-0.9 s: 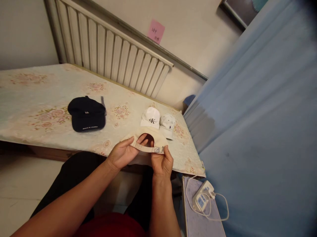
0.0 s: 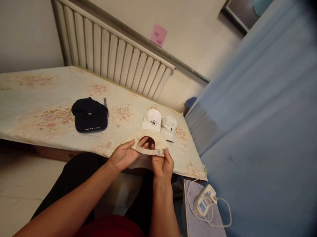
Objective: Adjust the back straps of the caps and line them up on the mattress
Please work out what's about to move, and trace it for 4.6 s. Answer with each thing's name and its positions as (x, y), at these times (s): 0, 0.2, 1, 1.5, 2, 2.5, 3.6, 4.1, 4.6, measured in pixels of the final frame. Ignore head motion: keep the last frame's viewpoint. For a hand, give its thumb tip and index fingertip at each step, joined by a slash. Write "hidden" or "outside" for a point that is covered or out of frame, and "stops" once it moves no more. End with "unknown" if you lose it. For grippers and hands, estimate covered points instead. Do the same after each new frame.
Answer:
left hand: (137, 141)/(141, 133) (138, 140)/(143, 135) (137, 140)/(143, 135) (138, 141)/(143, 135) (140, 141)/(144, 136) (141, 140)/(146, 136) (137, 143)/(145, 139) stops

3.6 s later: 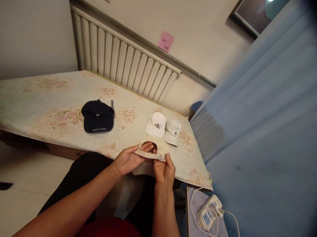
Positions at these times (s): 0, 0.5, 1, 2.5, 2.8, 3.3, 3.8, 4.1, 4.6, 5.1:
beige baseball cap: (152, 149) (151, 150) (151, 151) (148, 157) (144, 160) (141, 162) (140, 163) (136, 164) (136, 166) (132, 168)
left hand: (141, 146)/(149, 142) (141, 147)/(149, 142) (141, 146)/(148, 142) (150, 159)/(152, 151) (152, 161)/(152, 153) (151, 158)/(149, 153) (148, 157)/(146, 151) (147, 154)/(142, 147) (148, 159)/(146, 153) (149, 165)/(151, 160)
right hand: (167, 151)/(166, 145) (167, 151)/(166, 145) (166, 151)/(165, 145) (164, 151)/(161, 147) (162, 151)/(158, 148) (158, 152)/(155, 148) (158, 152)/(152, 149) (149, 167)/(148, 168) (152, 161)/(149, 158) (150, 165)/(151, 168)

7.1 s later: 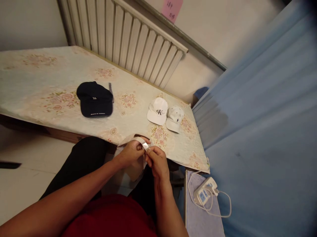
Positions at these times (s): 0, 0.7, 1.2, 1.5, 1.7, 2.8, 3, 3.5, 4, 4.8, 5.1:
beige baseball cap: (131, 158) (132, 158) (132, 159) (134, 159) (135, 158) (137, 158) (136, 158) (135, 158) (135, 159) (138, 162) (137, 167)
left hand: (148, 151)/(149, 144) (148, 150)/(147, 145) (149, 152)/(148, 147) (149, 151)/(147, 146) (150, 150)/(148, 145) (150, 151)/(148, 141) (149, 152)/(147, 141) (148, 152)/(147, 142) (147, 152)/(148, 144) (149, 154)/(150, 146) (150, 155)/(149, 152)
right hand: (147, 149)/(148, 155) (150, 151)/(150, 157) (150, 154)/(150, 160) (150, 156)/(149, 160) (149, 155)/(148, 160) (143, 154)/(141, 160) (142, 155)/(142, 162) (142, 155)/(140, 165) (141, 156)/(140, 166) (156, 153)/(154, 145) (152, 157)/(149, 157)

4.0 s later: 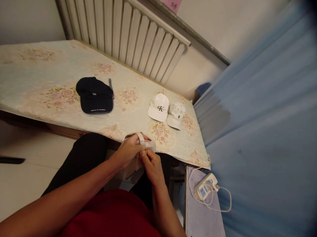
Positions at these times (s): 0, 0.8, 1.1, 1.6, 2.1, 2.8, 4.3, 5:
beige baseball cap: (136, 155) (139, 158) (138, 163) (138, 177) (134, 178) (130, 183) (125, 133) (121, 135)
left hand: (148, 149)/(148, 140) (150, 150)/(151, 142) (151, 151)/(149, 148) (146, 156)/(146, 157) (145, 164)/(146, 161) (131, 170)/(128, 167) (130, 137)/(132, 140) (137, 141)/(136, 143)
right hand: (142, 152)/(141, 162) (157, 149)/(155, 142) (153, 154)/(150, 153) (149, 163)/(150, 168) (147, 161)/(148, 152) (141, 170)/(142, 169) (134, 146)/(134, 146) (136, 145)/(135, 143)

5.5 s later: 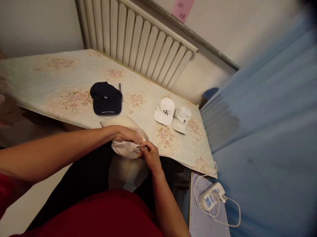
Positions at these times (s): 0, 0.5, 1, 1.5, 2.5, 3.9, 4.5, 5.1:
beige baseball cap: (126, 138) (125, 140) (124, 141) (123, 141) (123, 143) stops
left hand: (140, 146)/(140, 147) (137, 147)/(138, 145) (136, 147)/(135, 146) (136, 147)/(135, 144) (135, 147)/(136, 143) (136, 146)/(135, 143) (136, 149)/(136, 146) (134, 151)/(135, 146)
right hand: (142, 149)/(140, 149) (140, 150)/(136, 151) (136, 150)/(137, 153) (137, 150)/(139, 152) (136, 150)/(136, 152) (138, 148)/(138, 149) stops

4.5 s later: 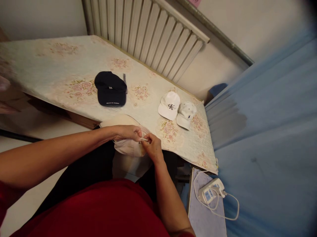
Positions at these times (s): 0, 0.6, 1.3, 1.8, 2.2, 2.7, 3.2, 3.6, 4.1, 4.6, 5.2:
left hand: (141, 142)/(140, 138) (139, 143)/(140, 139) (140, 142)/(142, 138) (140, 139)/(140, 140) (137, 140)/(139, 136) (140, 142)/(136, 143) (137, 147)/(136, 149) (142, 147)/(142, 148) (141, 145)/(138, 149) (142, 143)/(139, 145) unknown
right hand: (143, 141)/(143, 141) (144, 140)/(144, 140) (143, 142)/(142, 139) (143, 143)/(142, 139) (142, 144)/(140, 141) (144, 143)/(142, 140) (146, 143)/(143, 140) (146, 144)/(141, 140) (168, 140)/(166, 138) (163, 142)/(161, 142) (160, 143)/(158, 142)

